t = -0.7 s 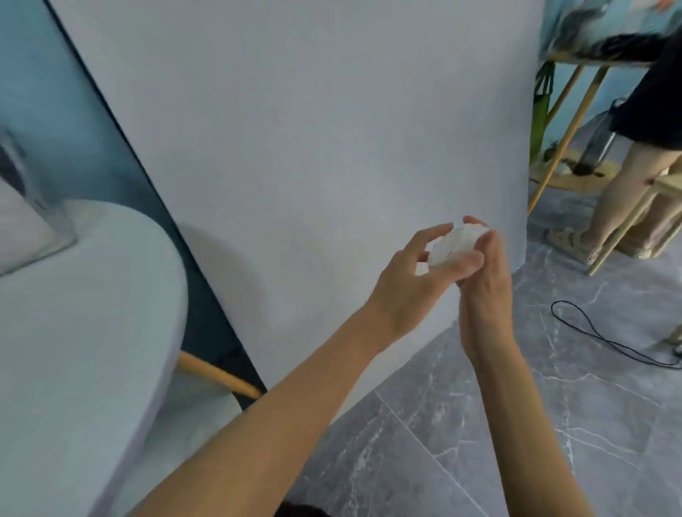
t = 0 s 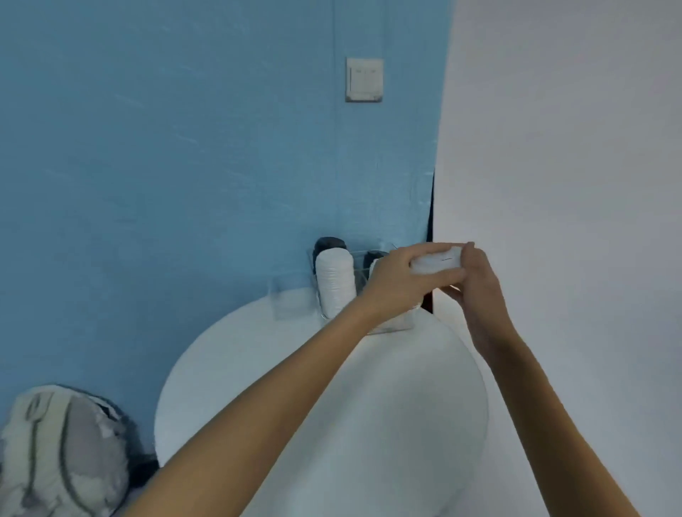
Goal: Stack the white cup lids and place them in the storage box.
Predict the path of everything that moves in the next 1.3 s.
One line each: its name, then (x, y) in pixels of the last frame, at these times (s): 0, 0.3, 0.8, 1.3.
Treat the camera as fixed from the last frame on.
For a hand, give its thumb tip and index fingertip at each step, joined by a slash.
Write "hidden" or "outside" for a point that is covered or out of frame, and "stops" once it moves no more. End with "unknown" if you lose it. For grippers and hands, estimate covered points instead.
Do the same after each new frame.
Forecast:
small stack of white cup lids: (438, 261) (382, 240) (385, 253) (393, 264)
left hand: (462, 271)/(453, 250) (405, 249)/(386, 236) (396, 260)/(383, 245) (403, 269)/(386, 257)
right hand: (464, 246)/(442, 247) (415, 231)/(404, 230) (410, 249)/(403, 249) (407, 258)/(400, 258)

